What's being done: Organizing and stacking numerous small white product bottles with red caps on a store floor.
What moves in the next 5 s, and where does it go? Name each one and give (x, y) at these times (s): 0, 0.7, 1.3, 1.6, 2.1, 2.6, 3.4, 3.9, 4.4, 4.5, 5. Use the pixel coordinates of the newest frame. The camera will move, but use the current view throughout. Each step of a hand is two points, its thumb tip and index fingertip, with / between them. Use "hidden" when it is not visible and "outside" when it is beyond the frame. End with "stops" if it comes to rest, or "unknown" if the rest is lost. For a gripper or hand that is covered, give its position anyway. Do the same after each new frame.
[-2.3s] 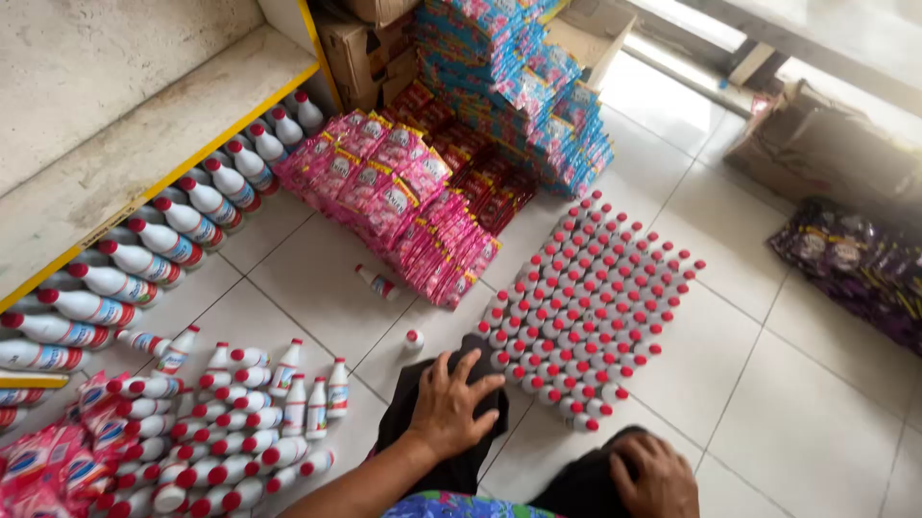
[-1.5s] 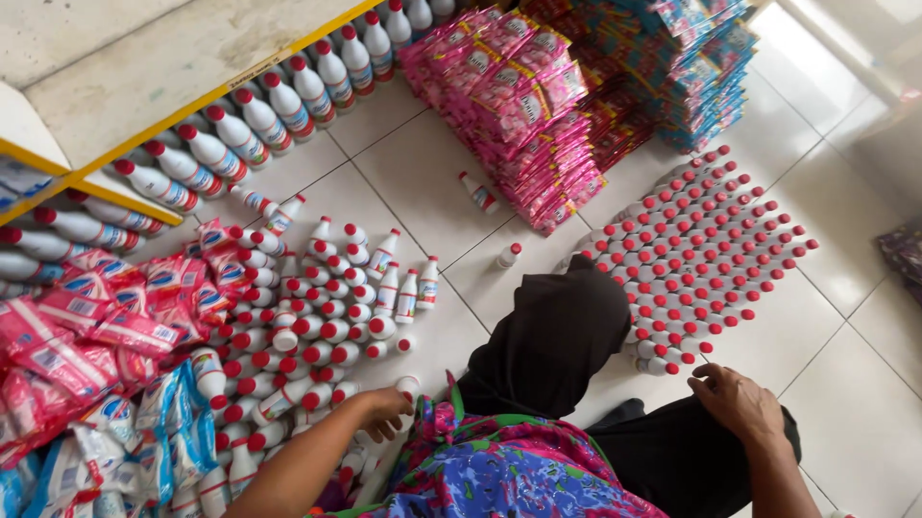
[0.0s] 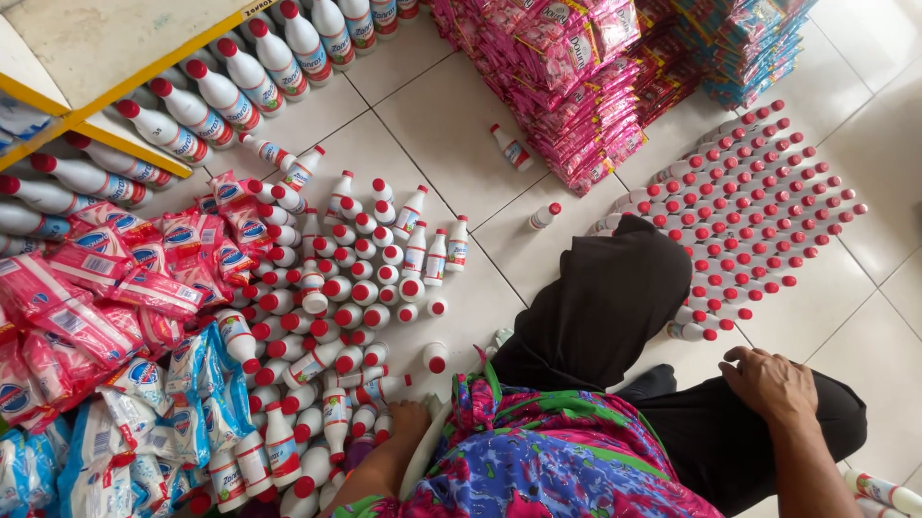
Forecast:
small white bottle with red cap: (510, 147) (510, 147) (510, 147) (510, 147) (510, 147) (510, 147) (510, 147) (510, 147) (568, 159) (575, 164) (603, 240)
small white bottle with red cap: (543, 217) (543, 217) (543, 217) (543, 217) (543, 217) (543, 217) (543, 217) (543, 217) (594, 207) (595, 206) (598, 262)
small white bottle with red cap: hidden hidden (400, 343) (415, 316) (442, 299) (430, 291) (434, 288) hidden hidden hidden hidden
left hand: (424, 411)/(420, 410) (417, 422)/(416, 422) (394, 363)/(374, 339) (415, 341)/(394, 320) (445, 319)/(432, 303) (434, 324)/(427, 299) (448, 318)/(435, 305) (525, 201)/(499, 201) (555, 199)/(533, 193) (555, 209)/(539, 191) (556, 263)/(566, 239)
right hand: (724, 365)/(730, 360) (716, 360)/(724, 352) (720, 353)/(729, 343) (716, 362)/(726, 350) (662, 363)/(666, 351) (563, 326)/(568, 317) (535, 305)/(537, 302) (549, 257)/(575, 239) (561, 243)/(581, 224) (562, 239)/(581, 220) (562, 281)/(580, 263)

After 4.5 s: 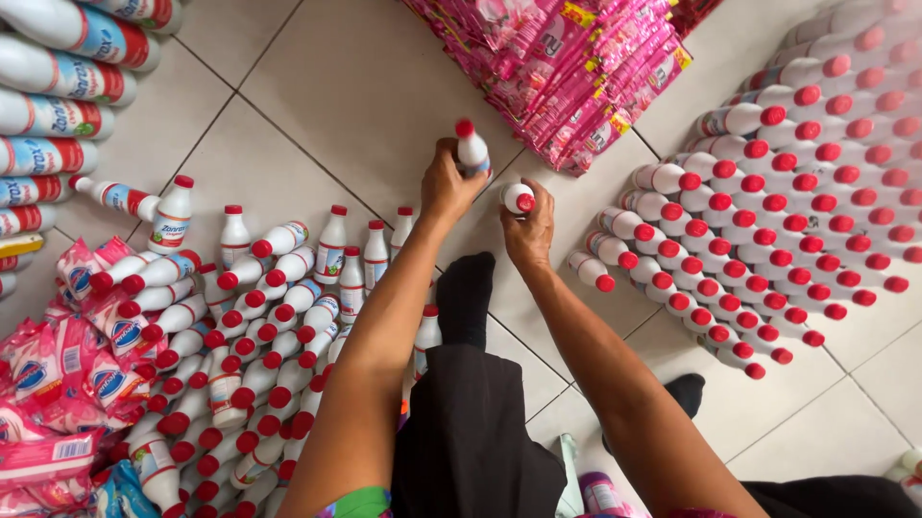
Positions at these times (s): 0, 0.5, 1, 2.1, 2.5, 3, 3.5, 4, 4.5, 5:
small white bottle with red cap: (471, 150) (508, 260) (575, 349) (638, 291) (636, 291) (575, 255) stops
small white bottle with red cap: (519, 199) (531, 276) (607, 355) (668, 313) (662, 313) (595, 271) stops
left hand: (486, 172)/(460, 149) (492, 262)/(498, 232) (553, 348)/(569, 324) (637, 302)/(627, 296) (639, 305)/(626, 301) (476, 333)/(483, 320) (346, 438)/(349, 416) outside outside/(352, 516) outside
right hand: (504, 209)/(525, 179) (509, 274)/(528, 248) (576, 343)/(601, 328) (642, 303)/(666, 303) (642, 308)/(663, 303) (552, 354)/(554, 338) (527, 369)/(516, 344) (502, 383)/(486, 360) (522, 349)/(513, 324) (581, 301)/(585, 295)

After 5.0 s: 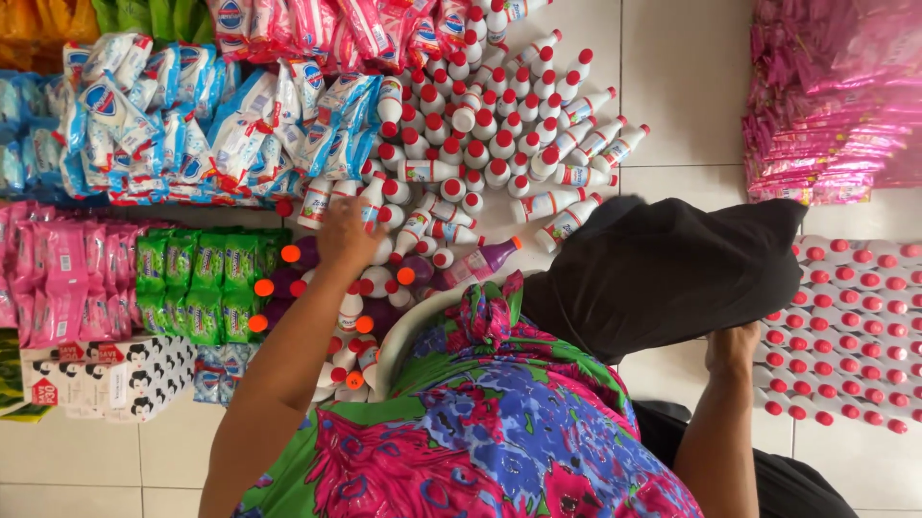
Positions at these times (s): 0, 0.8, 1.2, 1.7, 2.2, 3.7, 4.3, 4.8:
white bleach bottle with red cap: (370, 201) (362, 187) (357, 192) (419, 192) (487, 192) (676, 181) (676, 192) (684, 185)
white bleach bottle with red cap: hidden hidden hidden hidden hidden (626, 163) (604, 145) (667, 137)
left hand: (385, 231)/(363, 200) (373, 222)/(316, 167) (381, 218)/(340, 180) (433, 222)/(402, 186) (490, 221)/(464, 193) (614, 216)/(648, 179) (587, 148)/(592, 131) (653, 164)/(668, 120)
right hand: (722, 299)/(721, 301) (730, 324)/(730, 322) (766, 190)/(776, 178) (595, 207)/(597, 198) (871, 264)/(884, 254) (631, 205)/(671, 198) (652, 196)/(669, 208) (656, 198)/(686, 195)

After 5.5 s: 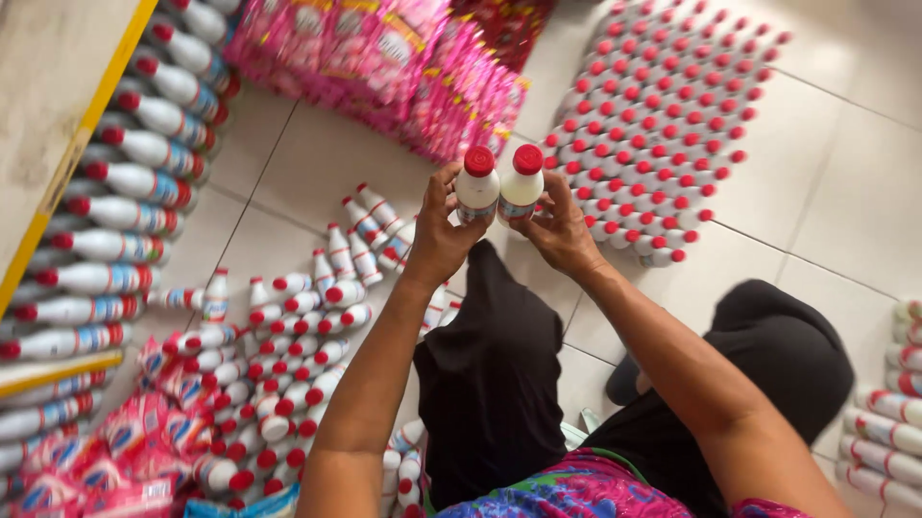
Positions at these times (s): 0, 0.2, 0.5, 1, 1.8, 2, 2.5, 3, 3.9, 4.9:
white bleach bottle with red cap: (521, 183) (627, 161) (920, 155) outside outside outside outside outside hidden hidden
white bleach bottle with red cap: (477, 184) (580, 164) (879, 154) outside outside outside outside outside hidden hidden
left hand: (493, 213)/(465, 167) (589, 202)/(588, 177) (863, 220)/(885, 120) outside outside outside outside outside (615, 71)/(613, 49) (434, 326)/(414, 323)
right hand: (512, 221)/(525, 176) (610, 210)/(634, 159) (861, 218)/outside outside outside outside outside outside outside (432, 219)/(424, 208)

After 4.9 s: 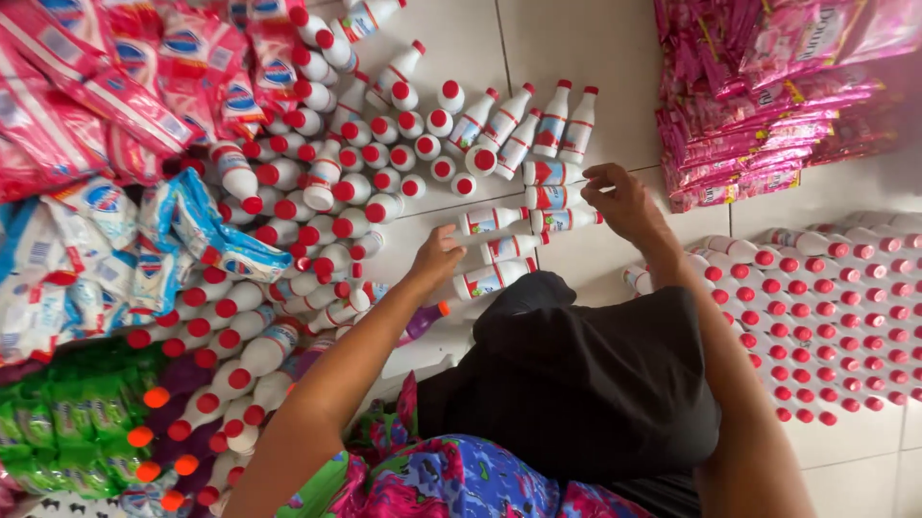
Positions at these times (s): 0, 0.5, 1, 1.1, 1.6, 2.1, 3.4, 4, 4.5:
white bleach bottle with red cap: (383, 209) (383, 209) (383, 209) (383, 209) (380, 206) (422, 219) outside outside outside
white bleach bottle with red cap: (481, 160) (481, 160) (482, 162) (484, 164) (485, 172) (489, 181) (913, 420) outside outside
left hand: (464, 250)/(451, 226) (474, 242)/(457, 216) (429, 234)/(401, 228) (418, 229)/(387, 230) (403, 194)/(377, 216) (452, 230)/(416, 208) (797, 376)/(851, 333) outside outside
right hand: (585, 195)/(587, 177) (515, 202)/(520, 185) (478, 180)/(477, 135) (479, 181)/(479, 135) (475, 188)/(484, 150) (486, 199)/(494, 157) (826, 391)/(895, 378) outside outside

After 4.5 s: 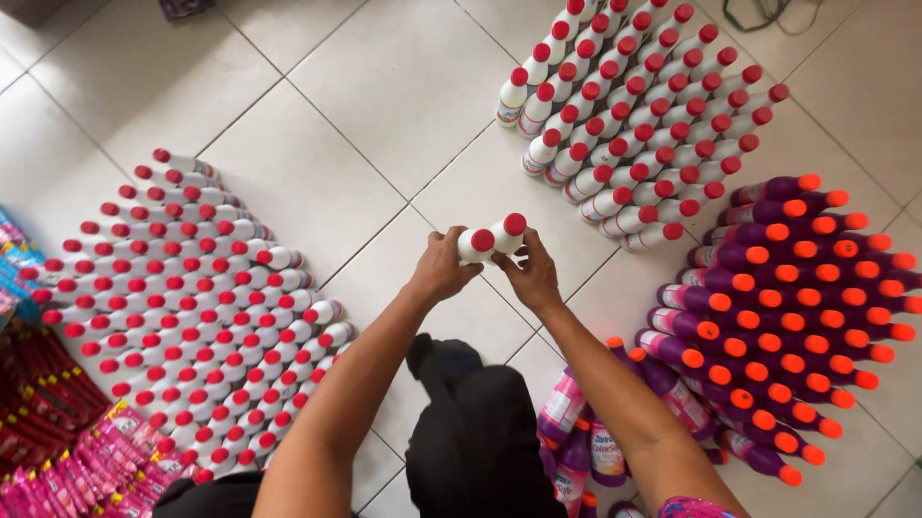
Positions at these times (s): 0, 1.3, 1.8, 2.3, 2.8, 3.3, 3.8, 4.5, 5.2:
white bleach bottle with red cap: (474, 245) (546, 97) (539, 73) (539, 73) hidden hidden hidden hidden hidden
white bleach bottle with red cap: (507, 233) (570, 108) (564, 94) (564, 94) hidden hidden hidden hidden hidden
left hand: (480, 270)/(466, 232) (533, 138)/(514, 122) (511, 185)/(493, 166) (230, 423)/(224, 395) outside outside outside outside outside
right hand: (490, 258)/(507, 232) (538, 159)/(543, 148) (526, 208)/(531, 201) (502, 249)/(503, 241) (379, 299)/(371, 291) outside outside outside outside

